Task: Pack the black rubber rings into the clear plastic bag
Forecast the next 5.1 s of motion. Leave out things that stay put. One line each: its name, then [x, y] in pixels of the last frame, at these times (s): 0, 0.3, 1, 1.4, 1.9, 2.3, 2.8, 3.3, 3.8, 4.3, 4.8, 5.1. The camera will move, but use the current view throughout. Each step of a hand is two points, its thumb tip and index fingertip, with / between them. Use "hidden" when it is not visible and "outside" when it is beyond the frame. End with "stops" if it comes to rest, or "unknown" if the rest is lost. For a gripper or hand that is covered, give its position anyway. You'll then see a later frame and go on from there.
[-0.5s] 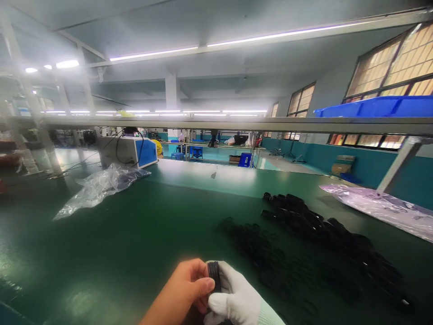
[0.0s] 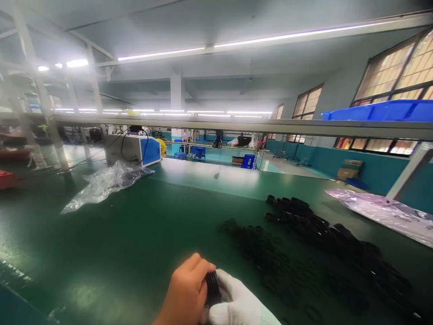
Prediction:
black coiled ring: [212, 289] [214, 283] [216, 288] [215, 284] [220, 285] [212, 279] [213, 283] [221, 281] [222, 283] [224, 282] [216, 281] [221, 289]
left hand: [200, 281]/[216, 274] [204, 272]/[219, 272] [203, 267]/[217, 266] [203, 265]/[214, 264] [208, 268]/[217, 253] [204, 256]/[213, 257] [203, 270]/[215, 268] [208, 267]/[211, 270] [213, 283]/[219, 290] [210, 272]/[213, 275] [206, 274]/[218, 262] [207, 273]/[217, 258]
right hand: [213, 320]/[201, 286] [213, 303]/[203, 274] [223, 268]/[205, 277] [219, 275]/[203, 271] [222, 262]/[203, 276] [214, 299]/[207, 273] [215, 304]/[202, 275] [226, 288]/[212, 270] [225, 295]/[216, 275] [232, 294]/[219, 266] [209, 305]/[206, 276] [228, 279]/[205, 282]

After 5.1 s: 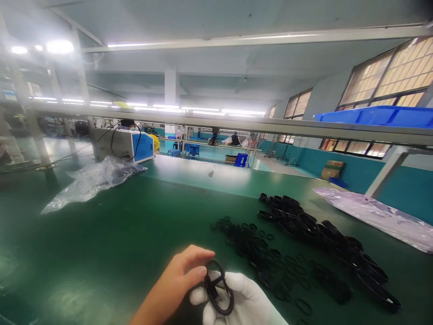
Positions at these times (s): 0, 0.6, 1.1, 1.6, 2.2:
black coiled ring: [219, 287] [216, 275] [210, 277] [211, 276] [212, 284]
left hand: [205, 272]/[214, 257] [202, 256]/[209, 252] [203, 266]/[212, 261] [204, 267]/[214, 257] [196, 253]/[201, 251]
right hand: [226, 277]/[203, 282] [221, 282]/[209, 268] [210, 295]/[201, 271] [209, 294]/[202, 271] [216, 304]/[213, 256]

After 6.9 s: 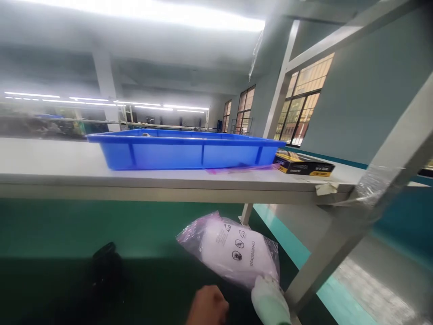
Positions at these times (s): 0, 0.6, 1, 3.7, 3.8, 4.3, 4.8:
left hand: [217, 282]/[219, 288] [186, 258]/[183, 263] [193, 232]/[190, 232] unknown
right hand: [260, 289]/[259, 279] [255, 284]/[261, 271] [241, 284]/[250, 269] unknown

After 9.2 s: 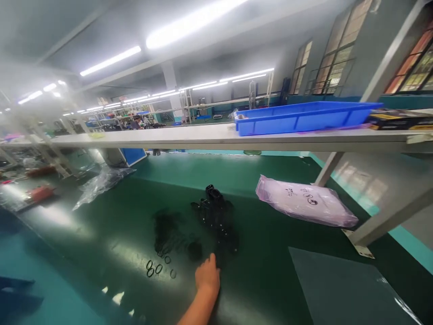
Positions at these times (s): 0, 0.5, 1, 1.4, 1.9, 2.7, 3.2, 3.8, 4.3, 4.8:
stack of black coiled rings: hidden hidden [223, 282] [245, 299] [253, 298] [251, 296] [252, 295] [249, 305] [248, 303] [248, 301]
black coiled ring: hidden hidden hidden hidden hidden [212, 260] [215, 272] [239, 300] [238, 302] [238, 298]
left hand: [214, 271]/[213, 263] [189, 265]/[194, 246] [201, 262]/[207, 258] [221, 248]/[226, 251] [241, 290]/[258, 286] [211, 264]/[210, 254] [209, 281]/[215, 264] [236, 323]/[240, 284] outside/[242, 288] [232, 305]/[241, 278]

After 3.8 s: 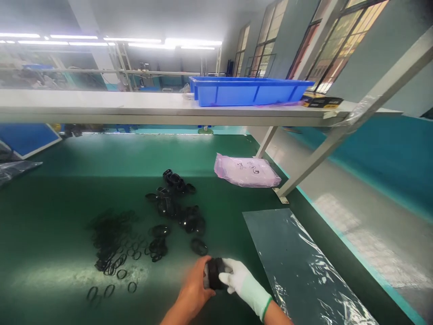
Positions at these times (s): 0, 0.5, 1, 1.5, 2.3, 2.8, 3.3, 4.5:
stack of black coiled rings: [219, 274] [218, 273] [218, 271] [216, 271] [215, 271] [210, 269] [213, 269] [209, 272]
black coiled ring: [199, 246] [199, 246] [199, 246] [202, 249] [206, 274] hidden hidden hidden
left hand: [210, 297]/[209, 259] [212, 298]/[212, 261] [205, 283]/[209, 254] [195, 262]/[202, 255] [210, 287]/[206, 283] [200, 280]/[201, 277] [168, 230]/[169, 223] [187, 222]/[187, 216]
right hand: [223, 280]/[216, 265] [217, 285]/[216, 263] [217, 280]/[219, 257] [217, 279]/[221, 257] [218, 278]/[220, 258] [212, 278]/[224, 255] [213, 276]/[223, 254] [209, 282]/[226, 256]

